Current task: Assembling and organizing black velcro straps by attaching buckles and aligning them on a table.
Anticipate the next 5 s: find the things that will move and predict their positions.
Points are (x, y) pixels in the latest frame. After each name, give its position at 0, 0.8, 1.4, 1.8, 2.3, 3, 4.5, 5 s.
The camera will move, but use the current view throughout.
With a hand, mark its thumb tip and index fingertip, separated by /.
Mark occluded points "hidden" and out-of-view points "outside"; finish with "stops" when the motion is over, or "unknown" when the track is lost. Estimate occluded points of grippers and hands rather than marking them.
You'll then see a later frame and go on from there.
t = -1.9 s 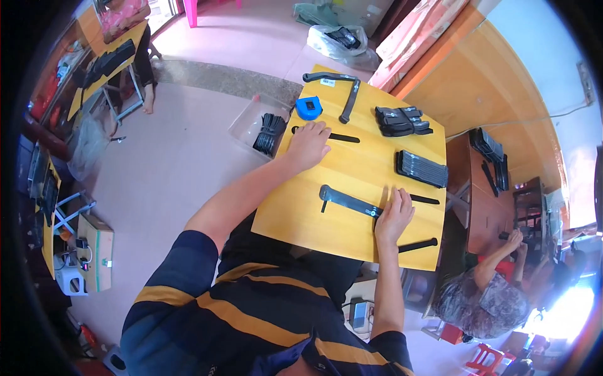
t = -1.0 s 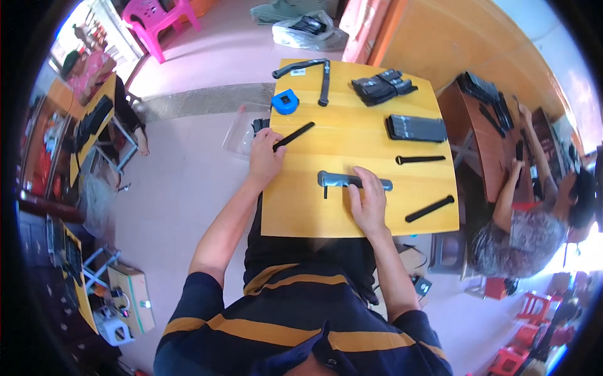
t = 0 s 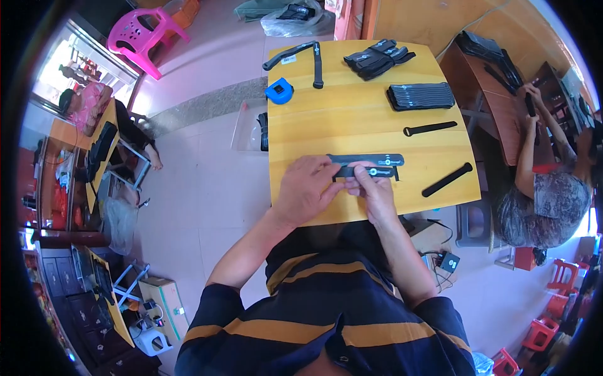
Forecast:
black velcro strap with logo: (352, 172) (364, 176) (366, 171) (365, 169) (365, 169) (364, 170) (364, 166) (359, 163)
left hand: (333, 179)/(336, 168) (318, 177)/(321, 183) (323, 173)/(322, 181) (325, 172)/(320, 179) (325, 172)/(320, 179) (325, 172)/(320, 178) (327, 170)/(319, 177) (346, 139)/(348, 133)
right hand: (359, 166)/(350, 166) (386, 171)/(379, 170) (405, 170)/(403, 177) (405, 168)/(406, 174) (406, 167)/(406, 173) (405, 170)/(405, 175) (403, 165)/(407, 172) (377, 135)/(382, 113)

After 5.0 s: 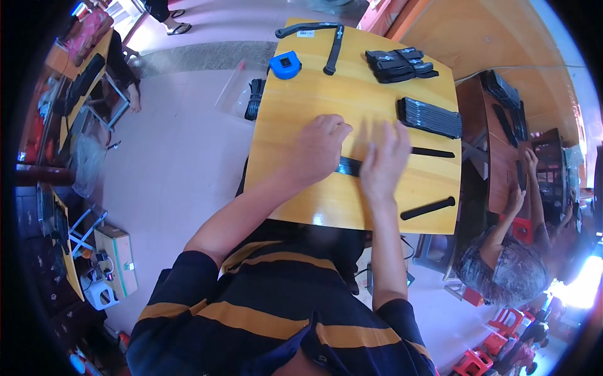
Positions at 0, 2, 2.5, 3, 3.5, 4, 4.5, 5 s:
left hand: (340, 138)/(344, 133) (329, 134)/(327, 118) (310, 180)/(308, 158) (297, 204)/(295, 187) (293, 204)/(294, 189) (290, 199)/(291, 185) stops
right hand: (374, 144)/(387, 123) (372, 144)/(379, 127) (422, 179)/(432, 164) (364, 140)/(376, 123) (402, 141)/(394, 128) (419, 145)/(410, 136) (430, 200)/(431, 194) (418, 211)/(423, 204)

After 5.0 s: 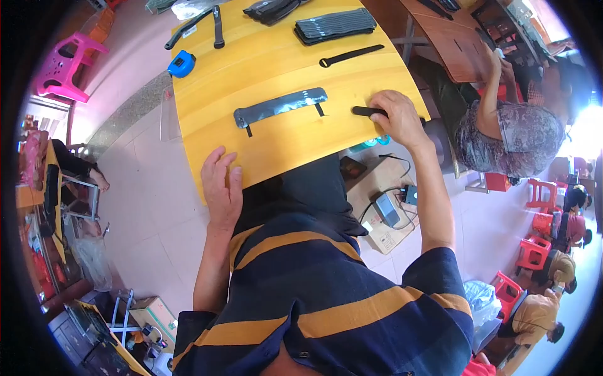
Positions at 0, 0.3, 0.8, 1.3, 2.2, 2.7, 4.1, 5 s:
thin bunch of black velcro straps: (379, 113) (368, 117) (307, 195) (297, 177) (296, 198) (298, 199) (284, 199) (272, 206)
left hand: (235, 169)/(232, 157) (262, 172)/(260, 155) (301, 171)/(306, 158) (293, 171)/(297, 169) (300, 188)/(302, 189) (303, 189)/(301, 191) (284, 197)/(281, 199) (273, 201)/(267, 205)
right hand: (377, 115)/(377, 105) (374, 116)/(373, 110) (323, 172)/(303, 177) (311, 162)/(305, 166) (317, 170)/(310, 183) (319, 172)/(313, 183) (297, 183)/(302, 192) (287, 189)/(294, 196)

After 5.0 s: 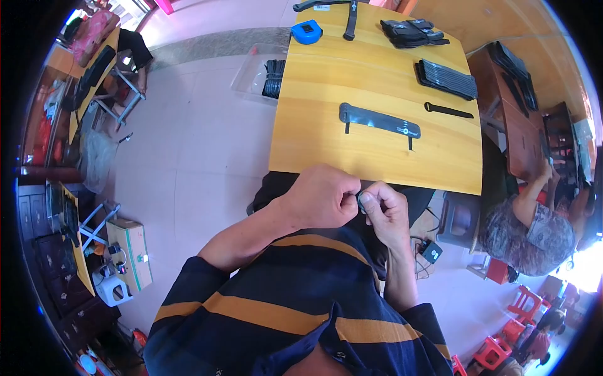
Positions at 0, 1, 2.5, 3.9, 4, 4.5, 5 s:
thin bunch of black velcro straps: (361, 203) (370, 205) (363, 202) (355, 186) (356, 186) (358, 195) (409, 156)
left hand: (350, 198)/(343, 199) (360, 199)/(356, 199) (355, 194)/(348, 196) (355, 201)/(339, 197) (356, 201)/(341, 197) (356, 201)/(345, 209) (226, 116)/(230, 126)
right hand: (363, 194)/(364, 203) (377, 187)/(370, 200) (361, 188)/(362, 200) (357, 188)/(356, 205) (360, 187)/(356, 206) (365, 188)/(356, 206) (461, 174)/(445, 187)

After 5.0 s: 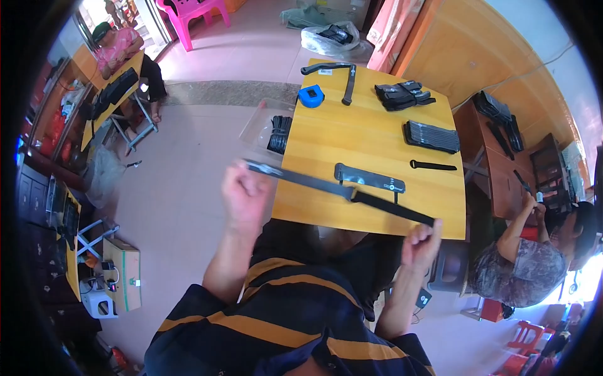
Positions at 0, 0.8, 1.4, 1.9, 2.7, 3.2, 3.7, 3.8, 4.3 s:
thin bunch of black velcro straps: (394, 209) (386, 253) (375, 245) (370, 240) (362, 231) (357, 233) (352, 241) stops
black velcro strap with buckle: (301, 180) (303, 132) (335, 118) stops
left hand: (241, 166)/(243, 175) (348, 130)/(341, 132) (335, 158)/(330, 137) (352, 215)/(354, 196) (362, 245)/(363, 236) (349, 230)/(350, 230) (342, 235)/(343, 235) stops
right hand: (440, 221)/(426, 234) (406, 243)/(395, 254) (387, 236)/(379, 248) (371, 233)/(362, 249) (366, 233)/(370, 222) (356, 236)/(359, 223) (350, 240)/(351, 229) stops

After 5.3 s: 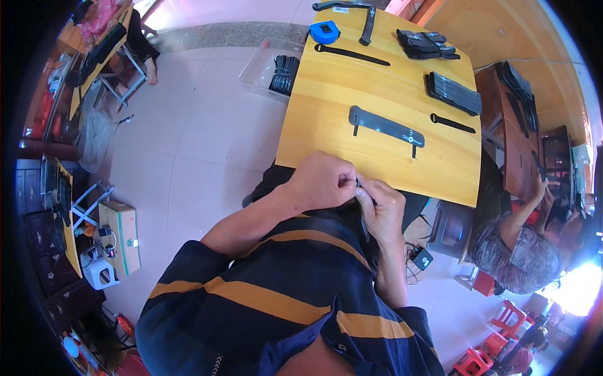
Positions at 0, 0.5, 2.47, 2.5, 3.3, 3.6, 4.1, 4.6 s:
thin bunch of black velcro straps: (360, 197) (358, 196) (350, 176) (349, 176) (345, 186) stops
left hand: (348, 180)/(347, 181) (347, 182)/(346, 184) (342, 172)/(339, 176) (342, 172)/(339, 175) (344, 166)/(344, 172) (339, 168)/(338, 169) (339, 172)/(336, 172) (335, 169)/(332, 170)
right hand: (358, 189)/(359, 179) (355, 190)/(357, 179) (347, 182)/(352, 167) (348, 181)/(352, 166) (344, 176)/(347, 162) (344, 174)/(347, 161) (345, 176)/(347, 163) (342, 176)/(342, 160)

